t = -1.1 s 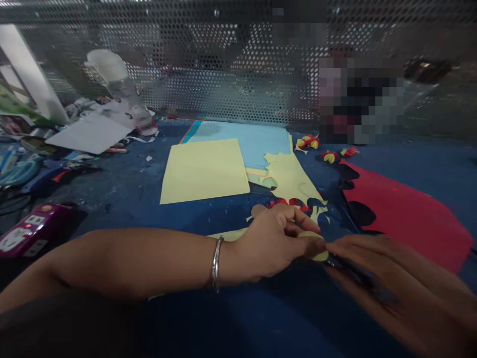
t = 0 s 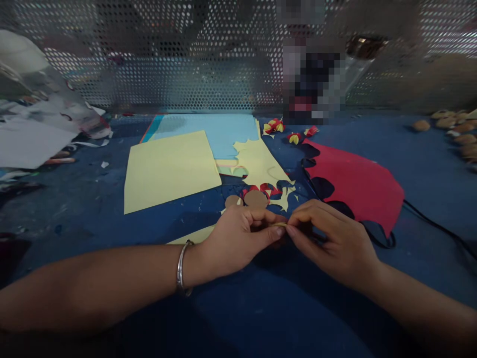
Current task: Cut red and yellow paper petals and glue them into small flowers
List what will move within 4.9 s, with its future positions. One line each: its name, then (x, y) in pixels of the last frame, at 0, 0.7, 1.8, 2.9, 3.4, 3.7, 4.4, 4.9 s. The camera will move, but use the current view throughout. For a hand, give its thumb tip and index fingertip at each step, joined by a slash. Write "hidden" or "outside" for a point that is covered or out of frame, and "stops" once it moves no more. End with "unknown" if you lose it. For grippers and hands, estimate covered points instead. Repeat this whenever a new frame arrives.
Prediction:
left hand: (289, 233)/(293, 232) (286, 224)/(292, 229) (276, 228)/(278, 232) (264, 229)/(265, 227) (279, 227)/(287, 212) (284, 229)/(283, 220) (298, 221)/(271, 216) (288, 220)/(283, 228)
right hand: (290, 224)/(293, 234) (292, 221)/(298, 230) (288, 226)/(288, 233) (288, 228)/(286, 236) (288, 228)/(288, 236) (294, 225)/(293, 236) (288, 232)/(280, 228) (292, 222)/(289, 225)

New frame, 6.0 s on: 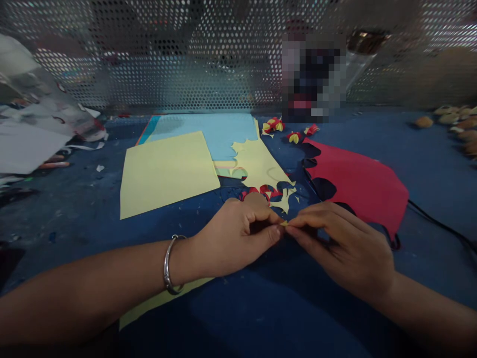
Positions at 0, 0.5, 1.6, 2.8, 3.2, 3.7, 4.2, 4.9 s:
small yellow paper petal: (284, 225) (283, 229) (278, 234) (276, 233) (279, 229) (280, 231) (281, 232) (289, 223)
left hand: (282, 230)/(279, 245) (287, 232)/(286, 248) (290, 245)/(275, 254) (286, 247)/(275, 247) (288, 240)/(280, 236) (281, 235)/(274, 239) (281, 240)/(274, 249) (271, 258)/(266, 239)
right hand: (293, 225)/(292, 231) (294, 226)/(291, 233) (293, 230)/(291, 237) (287, 229)/(286, 239) (290, 226)/(292, 236) (289, 229)/(292, 241) (287, 228)/(285, 237) (297, 223)/(301, 233)

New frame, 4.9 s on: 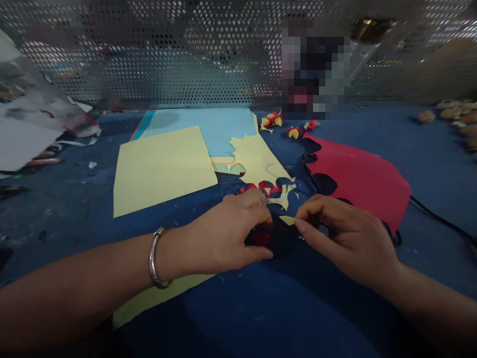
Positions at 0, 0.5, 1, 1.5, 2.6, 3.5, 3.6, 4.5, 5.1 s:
small yellow paper petal: (288, 220) (288, 222) (289, 223) (284, 227) (284, 222) (283, 220) (284, 221) (283, 225) (283, 228)
small red paper petal: (260, 238) (259, 228) (275, 222) (280, 228) (281, 228) (280, 227) (280, 227) (281, 233) (280, 235)
left hand: (270, 256)/(265, 236) (260, 231)/(270, 236) (277, 220)/(278, 220) (278, 235)/(280, 223) (285, 232)/(272, 216) (284, 226)/(270, 210) (283, 226)/(270, 209) (289, 234)/(269, 204) (284, 238)/(270, 209)
right hand: (297, 220)/(301, 230) (298, 222)/(303, 235) (302, 223)/(303, 233) (294, 226)/(292, 232) (297, 223)/(294, 226) (293, 225)/(292, 230) (292, 225)/(293, 232) (293, 222)/(291, 231) (292, 222)/(288, 229)

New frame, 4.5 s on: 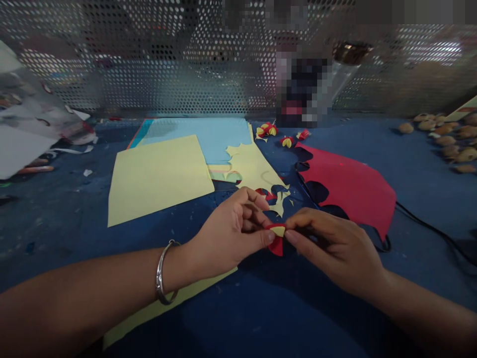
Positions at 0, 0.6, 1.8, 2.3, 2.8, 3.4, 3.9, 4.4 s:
small yellow paper petal: (278, 232) (278, 235) (280, 242) (277, 238) (280, 241) (275, 237) (281, 242) (285, 247)
small red paper petal: (277, 240) (276, 242) (279, 241) (276, 237) (280, 242) (277, 232) (284, 235) (291, 235)
left hand: (284, 241)/(264, 211) (279, 245)/(265, 216) (281, 247)/(272, 220) (279, 241)/(263, 217) (288, 247)/(261, 214) (277, 237)/(261, 215) (273, 235)/(275, 232) (272, 234)/(289, 240)
right hand: (288, 229)/(286, 238) (286, 229)/(283, 236) (290, 231)/(290, 244) (287, 233)/(285, 240) (288, 232)/(288, 241) (288, 237)/(283, 239) (297, 229)/(294, 241) (301, 228)/(301, 241)

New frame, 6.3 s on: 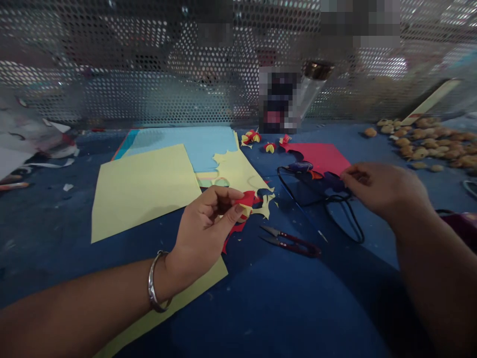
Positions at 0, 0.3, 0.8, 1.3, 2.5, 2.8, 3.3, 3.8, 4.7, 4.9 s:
small yellow paper petal: (246, 210) (248, 211) (243, 203) (244, 204) (248, 208) (248, 207) (248, 207) (248, 206) (246, 204) (244, 200)
blue hot glue gun: (317, 176) (316, 172) (322, 162) (310, 175) (307, 182) (307, 181) (307, 180) (307, 180) (310, 177) (306, 174)
red paper sheet with scalloped cuts: (320, 159) (321, 155) (350, 147) (323, 157) (286, 163) stops
left hand: (244, 205)/(242, 200) (247, 207)/(245, 203) (240, 198)/(235, 193) (241, 201)/(234, 191) (243, 207)/(237, 203) (243, 206)/(240, 197) (243, 205)/(243, 195) (244, 203)/(246, 201) (244, 200)/(240, 200) (243, 197)/(237, 196)
right hand: (343, 176)/(346, 180) (313, 179)/(328, 179) (319, 170)/(335, 160) (311, 194)/(324, 177) (310, 197)/(331, 165) (312, 199)/(333, 169) (315, 198)/(339, 164) (314, 196)/(333, 168) (318, 195)/(333, 171) (314, 190)/(327, 176)

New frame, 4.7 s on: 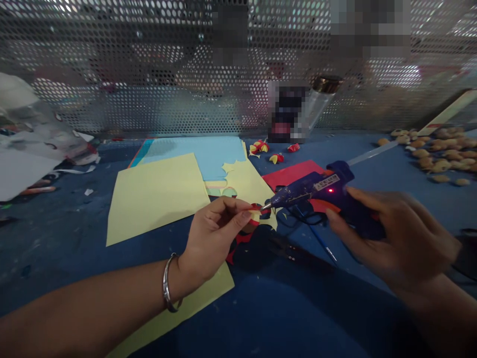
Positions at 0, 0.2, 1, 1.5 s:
small yellow paper petal: (255, 215) (253, 212) (255, 218) (273, 247)
small red paper petal: (255, 210) (252, 209) (255, 211) (270, 247)
blue hot glue gun: (320, 191) (316, 186) (304, 202) (296, 213)
left hand: (253, 212)/(248, 211) (252, 208)/(246, 207) (255, 214)/(248, 215) (274, 243)/(269, 242)

